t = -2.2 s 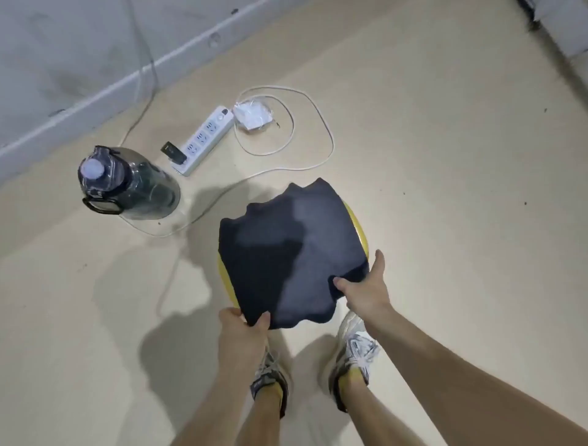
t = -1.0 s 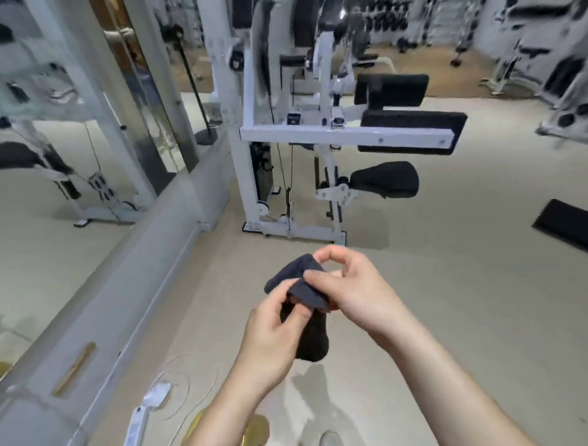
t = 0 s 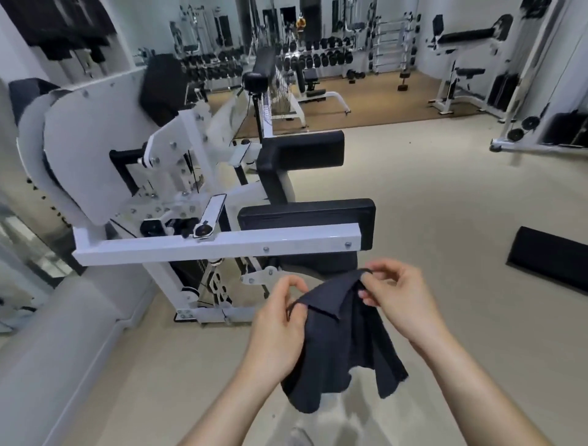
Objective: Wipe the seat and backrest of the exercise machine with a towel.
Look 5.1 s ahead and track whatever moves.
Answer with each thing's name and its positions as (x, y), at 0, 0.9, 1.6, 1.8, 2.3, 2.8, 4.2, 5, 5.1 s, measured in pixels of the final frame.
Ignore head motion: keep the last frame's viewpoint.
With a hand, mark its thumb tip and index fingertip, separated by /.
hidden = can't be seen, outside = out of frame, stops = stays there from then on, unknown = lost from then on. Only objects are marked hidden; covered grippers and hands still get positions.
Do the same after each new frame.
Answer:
dark gray towel: (338, 336) (323, 240) (257, 259) (232, 249) (209, 212) (210, 210) (234, 213) (141, 239) (148, 238)
left hand: (300, 302)/(310, 294) (326, 248)/(315, 227) (239, 256)/(220, 234) (233, 252)/(216, 239) (197, 225)/(193, 229) (207, 225)/(198, 227) (220, 213)/(208, 217) (120, 280)/(113, 261) (114, 275)/(109, 254)
right hand: (364, 273)/(359, 269) (322, 240)/(312, 240) (240, 252)/(222, 247) (235, 244)/(223, 243) (211, 189)/(202, 185) (216, 204)/(197, 201) (212, 197)/(211, 197) (116, 260)/(91, 248) (129, 262)/(107, 245)

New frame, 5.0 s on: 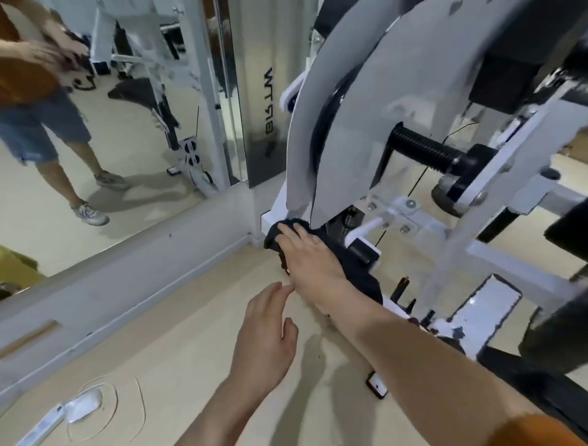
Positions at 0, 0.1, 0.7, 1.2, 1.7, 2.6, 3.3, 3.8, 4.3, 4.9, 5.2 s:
dark gray towel: (335, 257) (346, 266) (361, 297) outside outside outside outside (463, 444) (312, 307) (262, 228) (254, 235)
left hand: (286, 317)/(293, 281) (284, 302)/(294, 265) (312, 302)/(313, 272) outside outside outside outside (428, 417)/(452, 395) (277, 299)/(284, 280) (255, 205)/(268, 200) (277, 202)/(274, 204)
right hand: (293, 264)/(279, 230) (305, 279)/(297, 240) (336, 313)/(326, 296) outside outside outside outside outside/(491, 415) (360, 304)/(346, 276) (258, 231)/(255, 216) (264, 229)/(260, 215)

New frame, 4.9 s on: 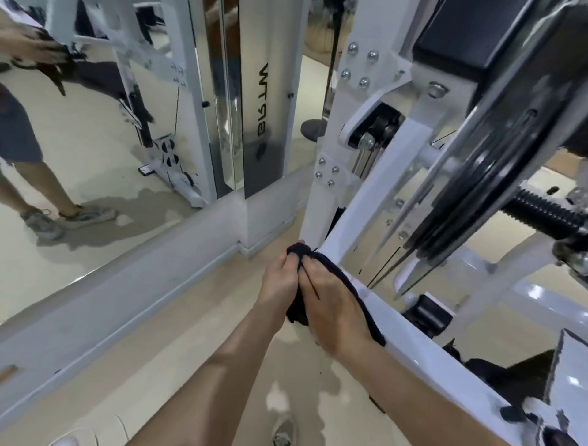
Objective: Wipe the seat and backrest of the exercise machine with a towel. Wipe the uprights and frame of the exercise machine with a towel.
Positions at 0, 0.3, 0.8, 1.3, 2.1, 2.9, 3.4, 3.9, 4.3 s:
dark gray towel: (308, 280) (296, 287) (321, 203) (386, 147) (311, 230) (360, 298) (438, 365) (474, 412) outside
left hand: (296, 252)/(312, 245) (318, 243)/(321, 251) (305, 204)/(328, 181) (369, 128)/(387, 126) (333, 207)/(331, 211) (302, 291)/(325, 292) (383, 368)/(417, 349) (440, 430)/(454, 426) outside
right hand: (305, 286)/(296, 263) (305, 277)/(299, 260) (334, 219)/(349, 199) (371, 168)/(412, 130) (315, 272)/(342, 235) (357, 308)/(372, 297) (412, 393)/(448, 376) (499, 445)/(505, 433) outside

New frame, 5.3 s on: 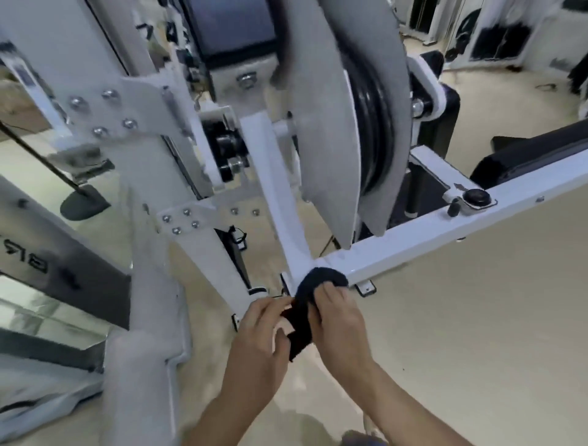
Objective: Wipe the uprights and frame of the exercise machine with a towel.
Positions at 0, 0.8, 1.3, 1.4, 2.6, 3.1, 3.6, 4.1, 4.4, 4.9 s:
dark gray towel: (308, 302) (255, 203) (137, 101) (158, 110) (106, 69) (72, 42) outside outside outside outside
left hand: (279, 332)/(296, 299) (195, 204)/(214, 180) (151, 141)/(131, 88) (151, 149)/(129, 94) (45, 61)/(51, 39) (10, 34)/(18, 12) outside outside outside unknown
right hand: (314, 307)/(311, 301) (263, 206)/(260, 187) (132, 126)/(135, 101) (158, 148)/(167, 127) (68, 92)/(60, 48) (45, 68)/(28, 22) outside outside outside unknown

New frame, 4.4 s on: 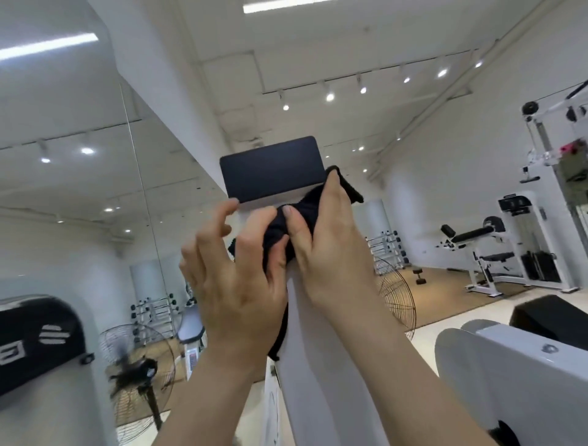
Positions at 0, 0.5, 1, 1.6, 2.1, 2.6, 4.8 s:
dark gray towel: (299, 223) (291, 189) (308, 167) (298, 157) (296, 233) (272, 231) hidden
left hand: (270, 232)/(257, 204) (259, 214)/(255, 179) (256, 129)/(243, 142) (241, 145)/(255, 137) (273, 244)/(279, 226) (203, 195)/(229, 206) unknown
right hand: (287, 201)/(328, 157) (285, 201)/(313, 142) (238, 83)/(250, 128) (274, 136)/(272, 148) (317, 258)/(293, 221) (317, 248)/(299, 211) unknown

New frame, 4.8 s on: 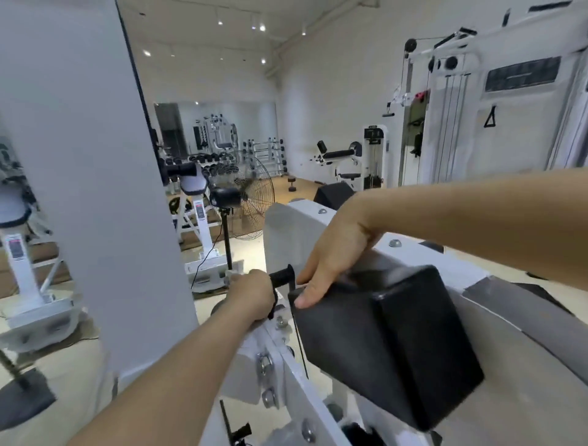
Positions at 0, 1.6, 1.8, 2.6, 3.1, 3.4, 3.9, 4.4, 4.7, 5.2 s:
dark gray towel: hidden (318, 369) outside (312, 437) outside outside (388, 434) outside outside outside

